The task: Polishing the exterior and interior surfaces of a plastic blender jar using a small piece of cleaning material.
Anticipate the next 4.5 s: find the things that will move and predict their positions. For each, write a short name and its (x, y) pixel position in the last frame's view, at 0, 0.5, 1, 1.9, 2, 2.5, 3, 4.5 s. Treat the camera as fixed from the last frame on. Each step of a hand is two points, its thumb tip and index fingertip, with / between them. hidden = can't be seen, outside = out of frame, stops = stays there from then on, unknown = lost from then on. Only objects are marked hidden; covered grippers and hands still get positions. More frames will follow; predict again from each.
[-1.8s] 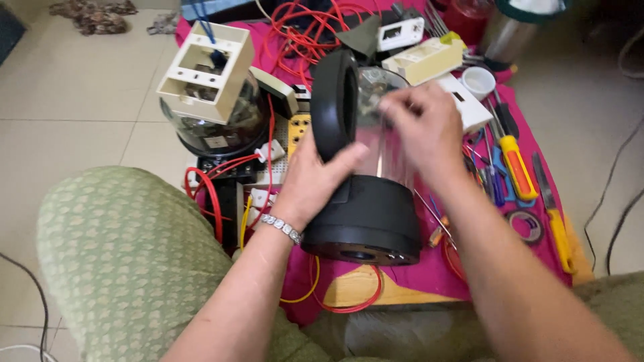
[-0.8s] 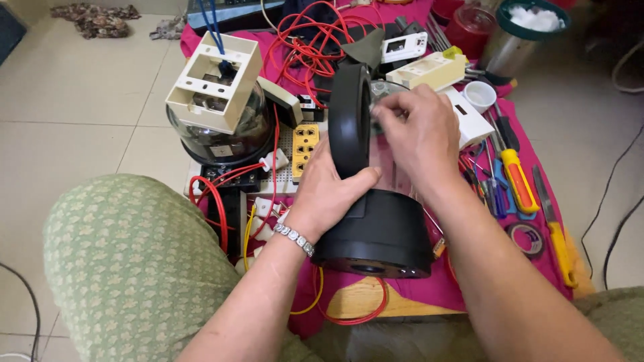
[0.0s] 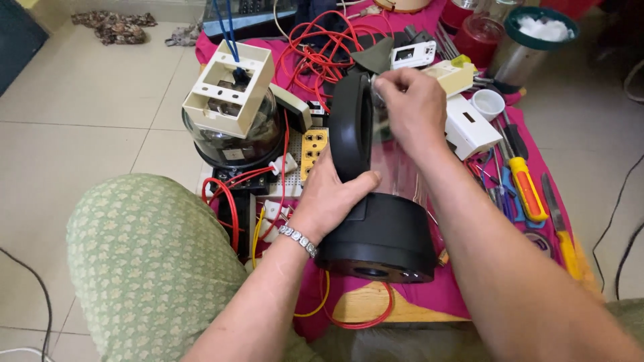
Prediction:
small white cotton wad: (375, 82) (367, 74) (365, 72) (371, 118) (367, 136) (368, 119) (385, 88) (389, 107)
right hand: (382, 83)/(383, 85) (375, 76)/(373, 76) (372, 78)/(372, 74) (378, 125)/(377, 118) (377, 140)/(373, 133) (374, 124)/(374, 119) (391, 90)/(390, 85) (399, 117)/(391, 106)

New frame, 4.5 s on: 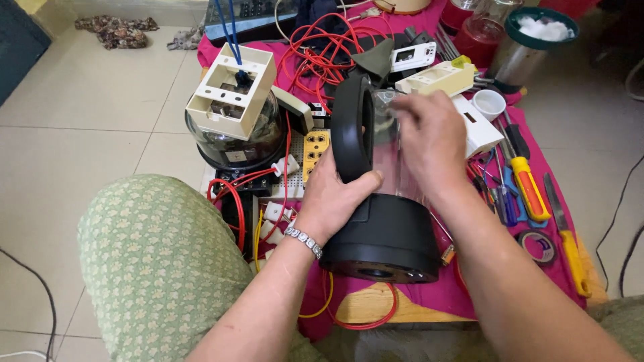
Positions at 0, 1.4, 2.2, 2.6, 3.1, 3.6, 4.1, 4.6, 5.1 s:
small white cotton wad: (391, 106) (391, 145) (405, 110) (403, 191) (403, 142) (401, 197) (405, 194) (416, 135) (420, 130)
left hand: (383, 174)/(364, 153) (377, 174)/(359, 128) (366, 141)/(359, 137) (395, 165)/(363, 139) (383, 170)/(358, 131) (384, 168)/(363, 139) (384, 167)/(362, 147) (383, 171)/(363, 135) (387, 170)/(366, 146)
right hand: (402, 115)/(394, 105) (401, 149)/(397, 140) (412, 116)/(407, 107) (409, 194)/(404, 184) (412, 145)/(410, 136) (410, 201)/(400, 193) (412, 193)/(403, 186) (427, 139)/(421, 132) (424, 136)/(424, 130)

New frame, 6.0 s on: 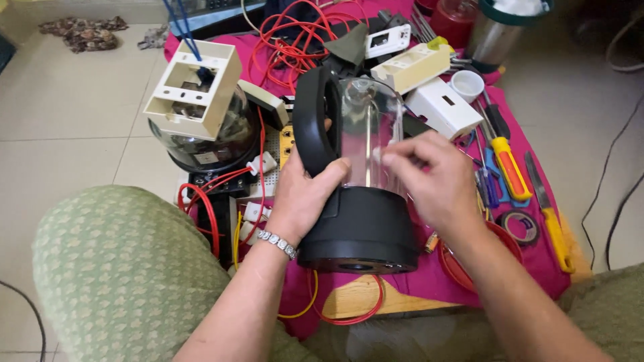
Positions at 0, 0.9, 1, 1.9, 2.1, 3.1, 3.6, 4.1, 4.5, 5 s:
small white cotton wad: (379, 156) (391, 88) (395, 89) (354, 118) (364, 90) (406, 113) (402, 106) (402, 106) (397, 111) (407, 155)
left hand: (350, 165)/(329, 124) (354, 168)/(334, 126) (352, 168)/(333, 124) (350, 166)/(332, 131) (352, 168)/(331, 129) (353, 170)/(334, 136) (352, 172)/(331, 129) stops
right hand: (382, 161)/(385, 154) (396, 90)/(396, 85) (399, 95)/(400, 91) (363, 122)/(361, 113) (370, 94)/(371, 84) (410, 120)/(408, 115) (404, 108)/(407, 106) (408, 115)/(406, 107) (404, 116)/(402, 109) (409, 164)/(409, 154)

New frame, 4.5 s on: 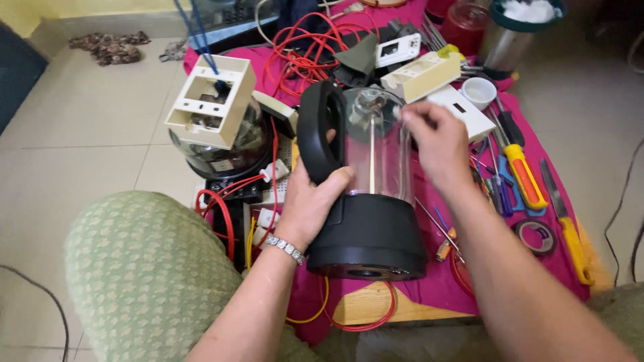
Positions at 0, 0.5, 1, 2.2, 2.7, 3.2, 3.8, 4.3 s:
small white cotton wad: (399, 114) (409, 156) (407, 181) (384, 111) (380, 115) (381, 167) (390, 148) (379, 119)
right hand: (405, 118)/(404, 111) (411, 166)/(411, 155) (407, 191)/(406, 185) (391, 119)/(393, 115) (387, 119)/(390, 115) (389, 174)/(386, 166) (406, 147)/(396, 139) (389, 125)/(385, 117)

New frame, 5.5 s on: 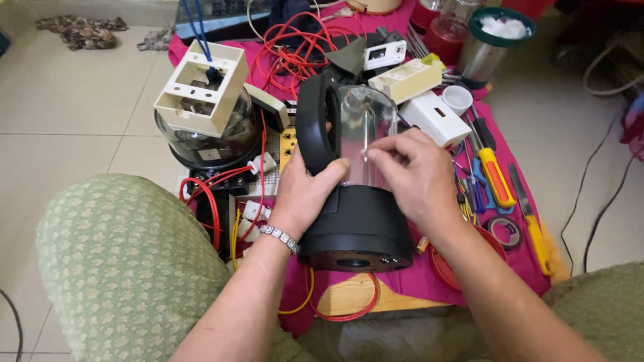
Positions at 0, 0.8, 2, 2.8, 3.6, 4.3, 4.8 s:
clear blender jar with black base and handle: (359, 177) (355, 177) (357, 176) (353, 177) (362, 177) (365, 175) (390, 180)
small white cotton wad: (366, 154) (340, 130) (348, 166) (341, 187) (396, 191) (406, 176) (431, 174)
left hand: (350, 162)/(328, 126) (315, 134)/(320, 133) (320, 135)/(320, 133) (319, 136)/(318, 132) (347, 157)/(325, 145) (361, 169)/(335, 157) (359, 174)/(347, 164)
right hand: (371, 156)/(373, 150) (347, 130)/(350, 126) (358, 166)/(356, 158) (347, 188)/(345, 183) (396, 196)/(391, 186) (408, 183)/(404, 172) (437, 181)/(435, 171)

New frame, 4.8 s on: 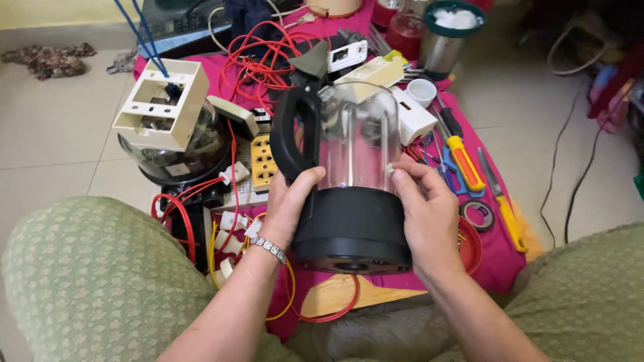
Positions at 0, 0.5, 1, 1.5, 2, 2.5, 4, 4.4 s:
clear blender jar with black base and handle: (353, 179) (346, 182) (338, 182) (337, 181) stops
small white cotton wad: (391, 169) (369, 181) (363, 108) (362, 104) (368, 127) (372, 153) (359, 99) (338, 95)
left hand: (322, 176)/(312, 168) (320, 151)/(297, 162) (296, 168)/(296, 177) (295, 169)/(299, 176) (294, 170)/(298, 175) (290, 169)/(293, 177) stops
right hand: (397, 175)/(395, 166) (376, 183)/(373, 171) (368, 115)/(369, 107) (369, 105)/(366, 98) (370, 130)/(371, 123) (375, 157)/(374, 149) (365, 102)/(364, 96) (343, 98)/(342, 91)

